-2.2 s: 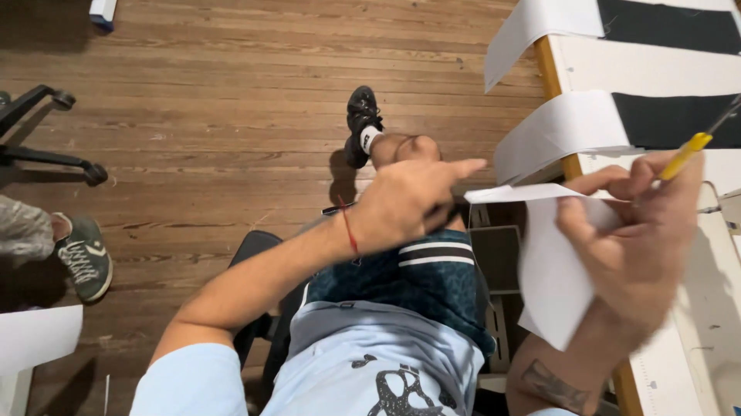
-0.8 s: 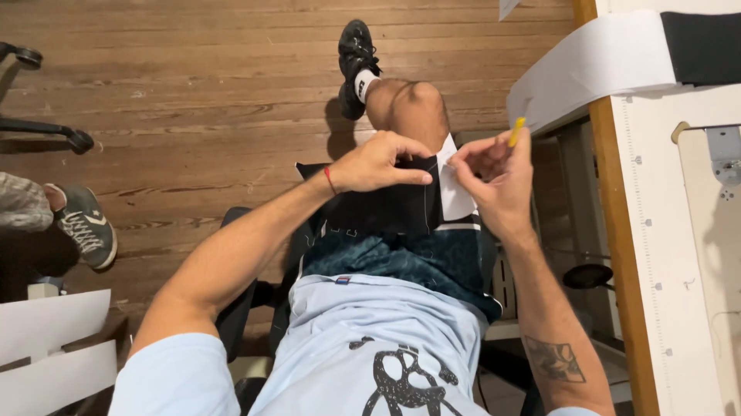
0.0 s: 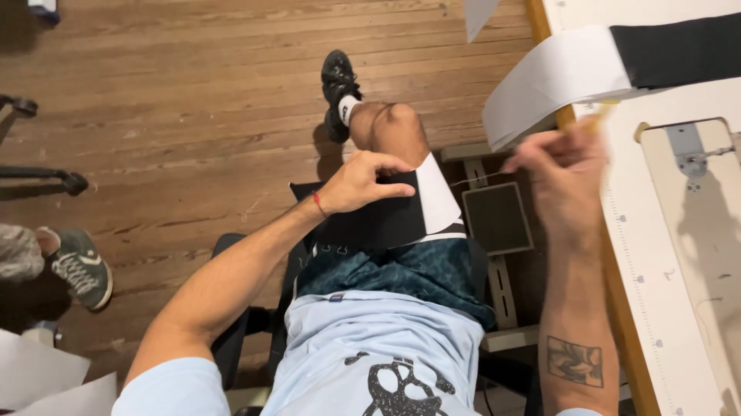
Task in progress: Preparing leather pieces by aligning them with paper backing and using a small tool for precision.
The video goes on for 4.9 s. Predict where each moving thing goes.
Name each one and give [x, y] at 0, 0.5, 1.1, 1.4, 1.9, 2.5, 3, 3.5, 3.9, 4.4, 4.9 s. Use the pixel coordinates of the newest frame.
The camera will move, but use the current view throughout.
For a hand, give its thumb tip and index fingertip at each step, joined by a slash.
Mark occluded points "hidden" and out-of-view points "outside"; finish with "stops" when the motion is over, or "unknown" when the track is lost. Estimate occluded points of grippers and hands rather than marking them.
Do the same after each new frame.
yellow-handled seam ripper: [600, 116] outside outside [634, 227] [426, 245] [429, 276] [465, 250] [525, 206] [556, 148] [524, 229] [558, 199]
black strip with white ends: [370, 220] [367, 223] [371, 215] [365, 198] [363, 197] [364, 196] [361, 198] [410, 201] [407, 195] [424, 202] [439, 207]
left hand: [412, 193]/[413, 175] [410, 183]/[405, 178] [408, 178]/[404, 175] [395, 161]/[390, 158] [393, 157]/[388, 157] [394, 157]/[389, 156] [397, 160]/[395, 160] [409, 154]/[418, 151] [416, 190]/[410, 154] [420, 191]/[426, 169] [437, 193]/[437, 168]
right hand: [520, 148]/[565, 139] outside outside [554, 250]/[586, 241] [426, 262]/[440, 258] [424, 283]/[449, 289] [690, 242]/[680, 256] [446, 220]/[507, 225] [453, 178]/[520, 178] [450, 182]/[503, 223] [474, 178]/[527, 218]

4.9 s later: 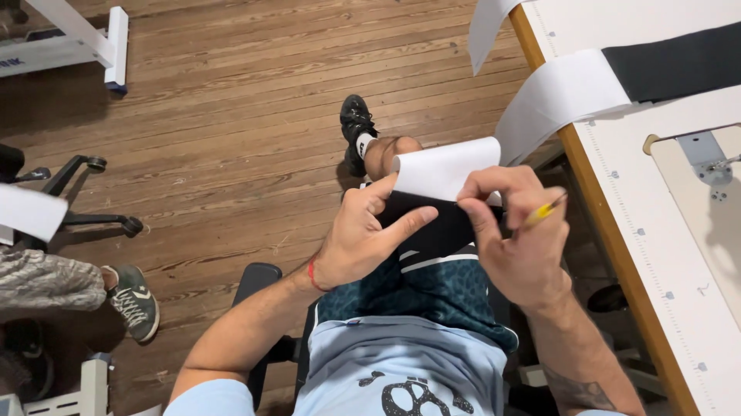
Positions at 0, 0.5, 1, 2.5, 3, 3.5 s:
yellow-handled seam ripper: [543, 211] [562, 210] [559, 194] hidden hidden [486, 86]
black strip with white ends: [434, 225] [426, 218] [429, 218] [418, 214] [454, 206] [346, 53]
left hand: [432, 213]/[433, 191] [416, 197]/[423, 171] [418, 200]/[423, 170] [413, 186]/[417, 161] [461, 148]/[475, 81] unknown
right hand: [463, 196]/[516, 231] [466, 204]/[537, 216] [456, 214]/[551, 154] unknown

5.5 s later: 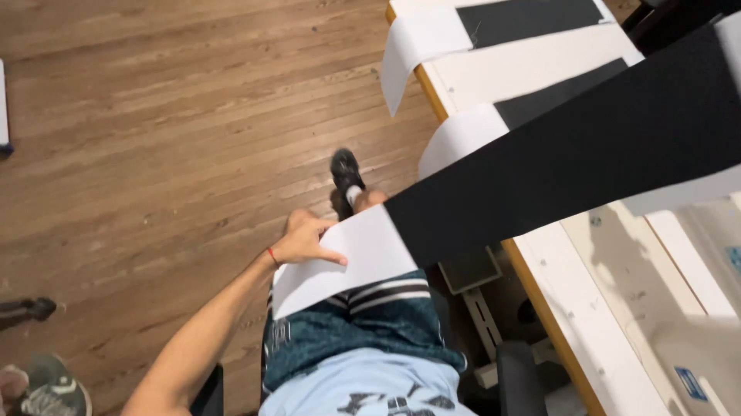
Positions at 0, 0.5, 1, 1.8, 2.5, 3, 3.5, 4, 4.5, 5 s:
yellow-handled seam ripper: hidden hidden outside [524, 25] outside [439, 208] [521, 215] [443, 216] [426, 255] [419, 246]
black strip with white ends: [567, 156] [583, 99] [553, 121] stops
black strip with white ends: [528, 18] [528, 18] [528, 18] [514, 40] [434, 73] [361, 156] [422, 235] [370, 327] [331, 359] [335, 359]
left hand: [344, 264]/[343, 237] [397, 190]/[398, 179] [397, 114]/[391, 98] [425, 62]/[422, 42] [358, 96]/[409, 70] [340, 117]/[303, 58] [457, 296]/[442, 243] [406, 361]/[338, 275] [362, 317]/[331, 310] [333, 310]/[331, 304]

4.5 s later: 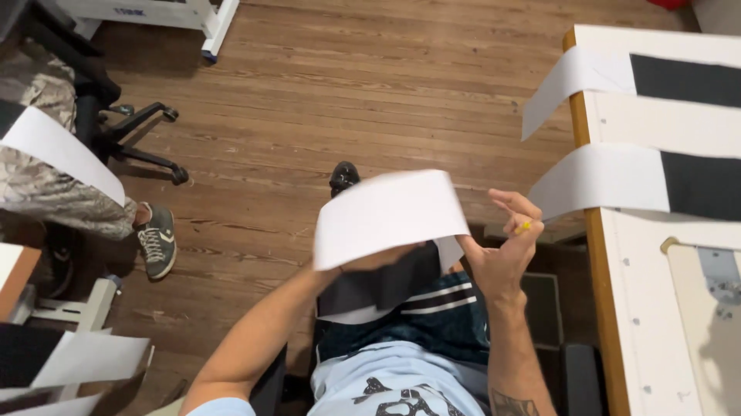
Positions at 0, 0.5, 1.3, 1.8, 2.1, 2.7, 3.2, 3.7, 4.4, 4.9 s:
yellow-handled seam ripper: [524, 226] [518, 224] [468, 242] [498, 318] [436, 326] [442, 331] [439, 325] [431, 315] [518, 279] [507, 264]
black strip with white ends: [388, 280] [391, 280] [398, 302] [398, 296] [387, 305] [395, 304] [397, 294] [390, 301] [403, 320] [410, 322]
left hand: [433, 256]/[408, 240] [411, 237]/[410, 235] [425, 279]/[421, 288] [423, 289]/[419, 295] [415, 301]/[416, 310] [420, 305]/[427, 306] [425, 309]/[425, 309] [421, 300]/[417, 303] [436, 305]/[427, 306] [434, 303]/[432, 312]
right hand: [455, 216]/[507, 233] [463, 247]/[506, 250] [431, 273]/[458, 272] [485, 329]/[471, 348] [440, 340]/[429, 357] [441, 338]/[430, 358] [439, 332]/[428, 352] [431, 329]/[418, 339] [445, 294]/[487, 298] [443, 290]/[483, 290]

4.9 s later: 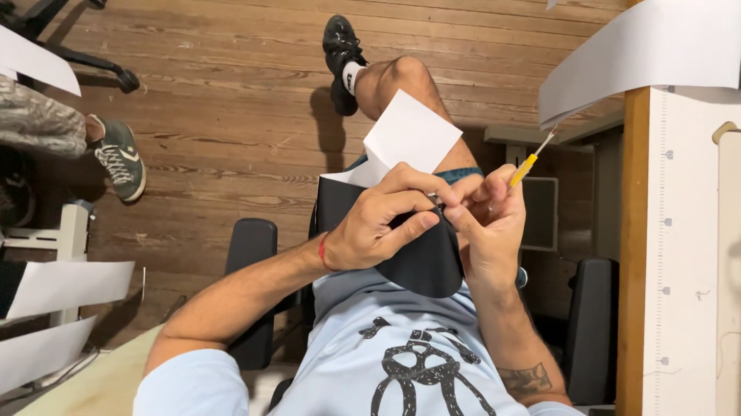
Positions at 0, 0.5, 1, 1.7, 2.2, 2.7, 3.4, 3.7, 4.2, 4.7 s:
yellow-handled seam ripper: [528, 164] [452, 248] [448, 236] [537, 203] [529, 172] [444, 230] [444, 225] [436, 215] stops
black strip with white ends: [415, 254] [408, 252] [404, 250] [409, 256] [402, 255] [397, 245] [395, 240] [391, 238] [396, 240] [395, 243]
left hand: [437, 216]/[434, 226] [425, 219]/[431, 220] [432, 214]/[430, 221] [448, 231]/[438, 223] [442, 216]/[440, 220] [425, 202]/[428, 205] [426, 199]/[428, 203] [427, 192]/[430, 198] stops
right hand: [446, 200]/[495, 197] [461, 261]/[466, 288] [460, 250]/[440, 275] [451, 217]/[495, 227] [457, 202]/[497, 205] [447, 246]/[463, 276] [443, 238]/[463, 270] [439, 231]/[435, 245] [449, 231]/[436, 247] [444, 228]/[429, 241]

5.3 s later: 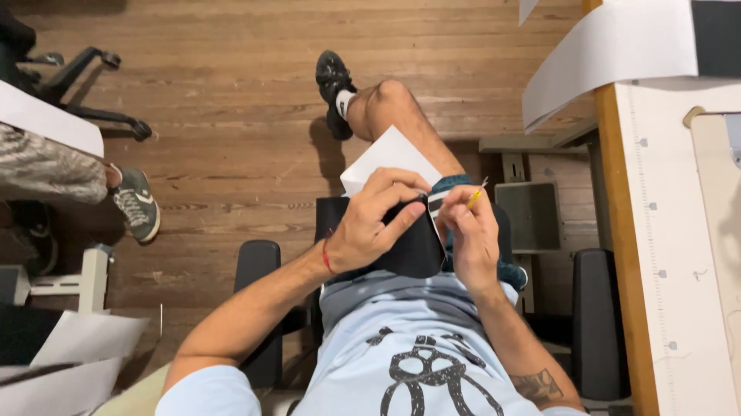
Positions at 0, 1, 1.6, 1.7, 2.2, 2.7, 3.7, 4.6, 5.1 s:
yellow-handled seam ripper: [476, 196] [464, 191] [442, 246] [439, 246] [436, 240] [435, 236] [437, 229] [433, 227] [456, 209]
black strip with white ends: [403, 248] [402, 257] [389, 250] [391, 245] [391, 248] [386, 253] [382, 242] [384, 253] [399, 251]
left hand: [423, 205]/[421, 205] [429, 223]/[417, 228] [412, 218]/[402, 222] [414, 217]/[406, 221] [418, 220]/[414, 223] [426, 219]/[426, 221] [415, 199]/[411, 203] [422, 213]/[418, 216] [429, 213]/[421, 217]
right hand: [461, 206]/[447, 201] [436, 208]/[433, 213] [443, 259]/[458, 281] [441, 260]/[457, 281] [438, 252]/[457, 274] [440, 253]/[437, 257] [440, 244]/[439, 257] [435, 246]/[435, 252] [454, 213]/[449, 201]

